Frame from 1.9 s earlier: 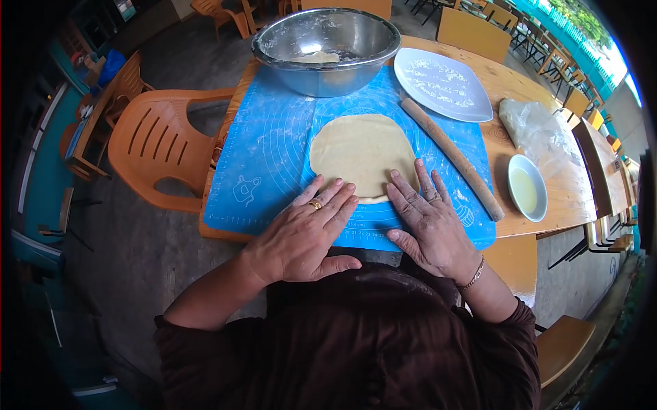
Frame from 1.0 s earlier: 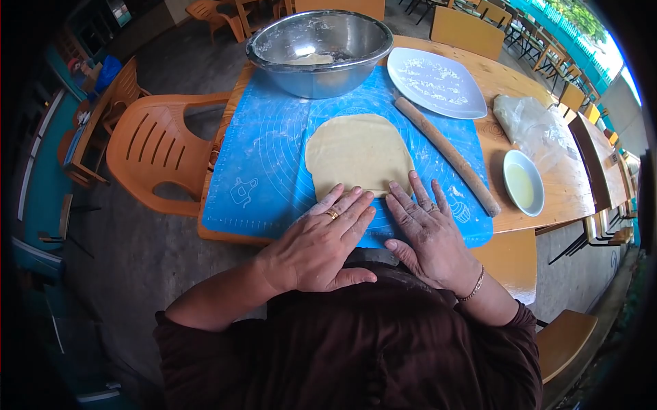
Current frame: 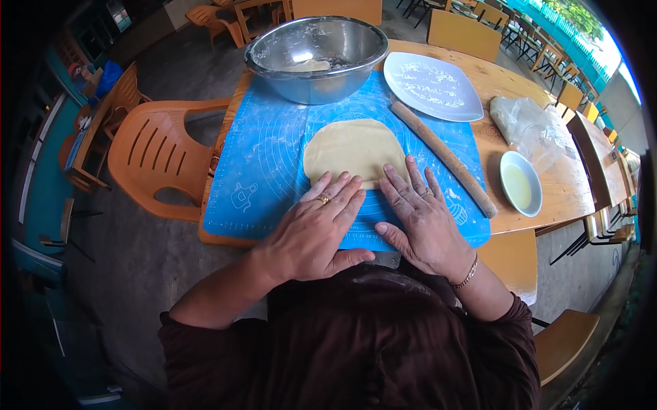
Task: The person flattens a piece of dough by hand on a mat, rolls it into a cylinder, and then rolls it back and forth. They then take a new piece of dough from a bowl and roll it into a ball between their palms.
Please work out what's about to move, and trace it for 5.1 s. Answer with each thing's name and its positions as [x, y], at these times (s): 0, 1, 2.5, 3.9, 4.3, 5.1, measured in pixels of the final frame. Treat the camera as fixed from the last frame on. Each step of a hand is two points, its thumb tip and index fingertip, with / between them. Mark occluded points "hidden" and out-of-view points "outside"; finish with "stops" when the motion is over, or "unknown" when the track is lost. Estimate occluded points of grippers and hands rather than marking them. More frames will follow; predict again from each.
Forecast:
piece of pale dough: [355, 155] [355, 156] [356, 151] [356, 145] [356, 142] [360, 137]
left hand: [373, 259]/[359, 191] [318, 187]/[317, 177] [374, 248]/[348, 178] [373, 229]/[353, 164] [365, 203]/[347, 153] [374, 184]/[347, 138]
right hand: [378, 227]/[387, 180] [383, 211]/[387, 175] [376, 211]/[382, 172] unknown

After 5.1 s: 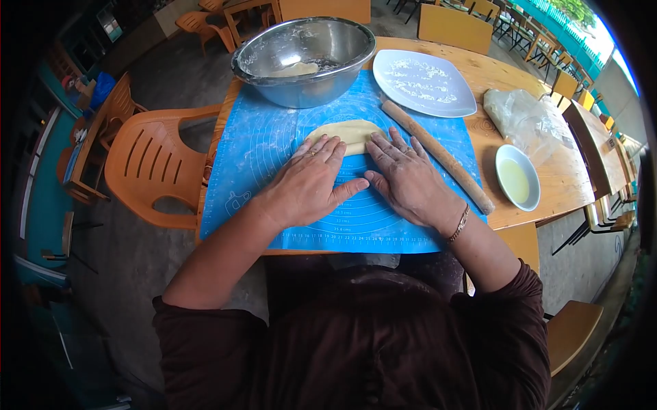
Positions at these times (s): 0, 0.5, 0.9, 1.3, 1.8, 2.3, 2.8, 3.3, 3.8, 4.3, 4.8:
piece of pale dough: [349, 139] [347, 137] [339, 141] [341, 142] [346, 136] [346, 131] [346, 129] [343, 125] [340, 122] [338, 123] [344, 141]
left hand: [365, 187]/[337, 141] [362, 195]/[336, 147] [352, 218]/[348, 172] [351, 234]/[344, 188] [344, 165]/[337, 126] [348, 162]/[335, 124] [343, 157]/[329, 122] [343, 154]/[332, 121] [336, 142]/[321, 110] [320, 138]/[319, 121] [333, 138]/[334, 138]
right hand: [370, 175]/[373, 142] [365, 172]/[370, 139] [368, 172]/[370, 140] [378, 207]/[382, 165] [354, 171]/[356, 136] [360, 156]/[355, 130] [365, 155]/[355, 125] [359, 146]/[355, 114] [362, 139]/[355, 106] [365, 130]/[355, 100] [356, 143]/[345, 121]

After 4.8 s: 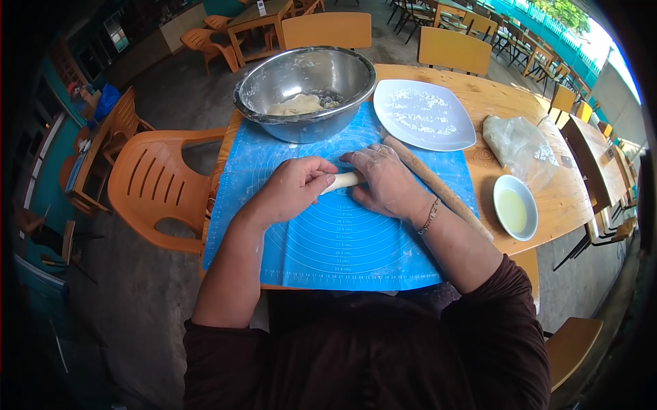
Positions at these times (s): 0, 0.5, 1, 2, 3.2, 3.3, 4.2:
piece of pale dough: [344, 180] [356, 202] [351, 197] [349, 195] [352, 190] [349, 189] [354, 178]
left hand: [333, 178]/[334, 177] [336, 208]/[327, 204] [346, 209]/[349, 191] [349, 202]/[351, 186] [334, 197]/[335, 182] [331, 196]/[332, 181] [356, 204]/[340, 162]
right hand: [356, 182]/[345, 159] [381, 197]/[378, 187] [366, 199]/[357, 186] [366, 189]/[362, 182] [386, 196]/[379, 182] [385, 195]/[378, 183] [365, 195]/[369, 163]

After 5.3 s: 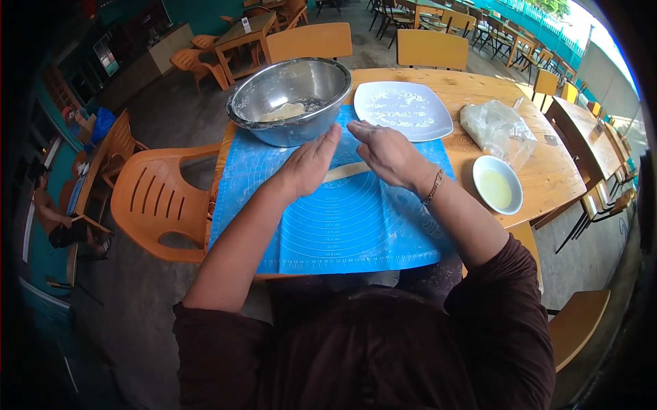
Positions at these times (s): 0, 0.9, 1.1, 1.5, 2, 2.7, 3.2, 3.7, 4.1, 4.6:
piece of pale dough: [346, 171] [340, 178] [345, 193] [340, 176] [339, 178] [336, 174] [336, 194] [336, 197] [332, 198] [337, 211]
left hand: [337, 123]/[328, 130] [359, 188]/[330, 156] [371, 250]/[341, 189] [357, 182]/[331, 153] [360, 191]/[331, 155] [350, 177]/[327, 152] [315, 199]/[319, 188] [307, 177]/[306, 181] [348, 204]/[321, 172] [355, 230]/[316, 180]
right hand: [360, 150]/[351, 129] [345, 193]/[345, 158] [359, 235]/[354, 189] [344, 191]/[345, 156] [344, 192]/[344, 158] [343, 177]/[340, 153] [362, 192]/[355, 187] [365, 165]/[362, 166] [335, 197]/[340, 169] [337, 218]/[345, 174]

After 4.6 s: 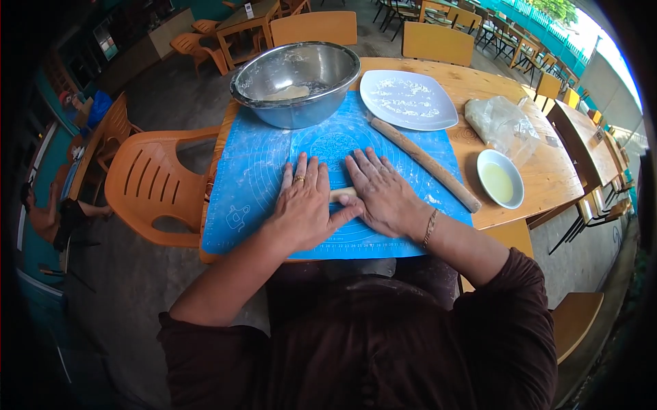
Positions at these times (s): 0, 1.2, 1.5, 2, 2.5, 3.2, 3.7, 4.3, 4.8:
piece of pale dough: [341, 195] [341, 162] [337, 160] [346, 199] [348, 212] [337, 161] [350, 202] [346, 174] [341, 171]
left hand: [360, 215]/[321, 163] [315, 169]/[318, 156] [339, 117]/[330, 127] [355, 252]/[334, 192] [329, 222]/[325, 209] [349, 155]/[326, 136] [339, 243]/[336, 211] [325, 188]/[323, 175] [351, 170]/[332, 150]
right hand: [341, 202]/[350, 158] [368, 152]/[363, 148] [332, 136]/[342, 138] [362, 241]/[359, 197] [379, 214]/[376, 206] [334, 164]/[339, 138] [382, 251]/[375, 215] [386, 170]/[376, 163] [344, 173]/[344, 146]

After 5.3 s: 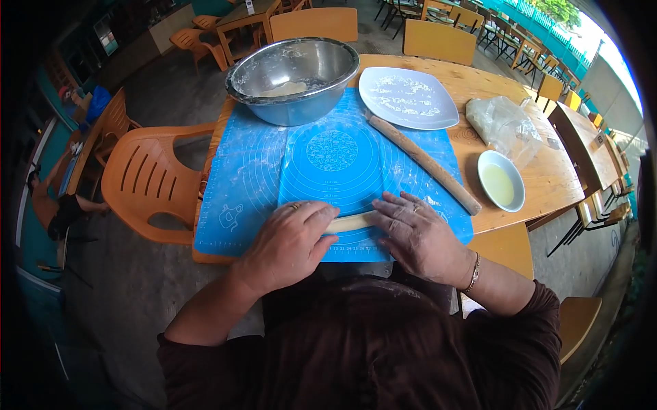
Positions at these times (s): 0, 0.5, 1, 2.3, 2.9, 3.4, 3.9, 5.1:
piece of pale dough: [347, 222] [334, 164] [328, 165] [331, 173] [336, 209] [335, 161] hidden [333, 213]
left hand: [337, 250]/[339, 219] [314, 179]/[312, 165] [324, 154]/[311, 145] [291, 164]/[288, 150] [319, 233]/[323, 208] [319, 174]/[320, 161] [356, 157]/[342, 138] [354, 228]/[319, 178]
right hand: [384, 245]/[371, 214] [371, 167]/[362, 155] [331, 155]/[339, 131] [386, 135]/[376, 129] [375, 229]/[359, 205] [375, 165]/[363, 155] [340, 170]/[337, 143] [329, 220]/[326, 174]

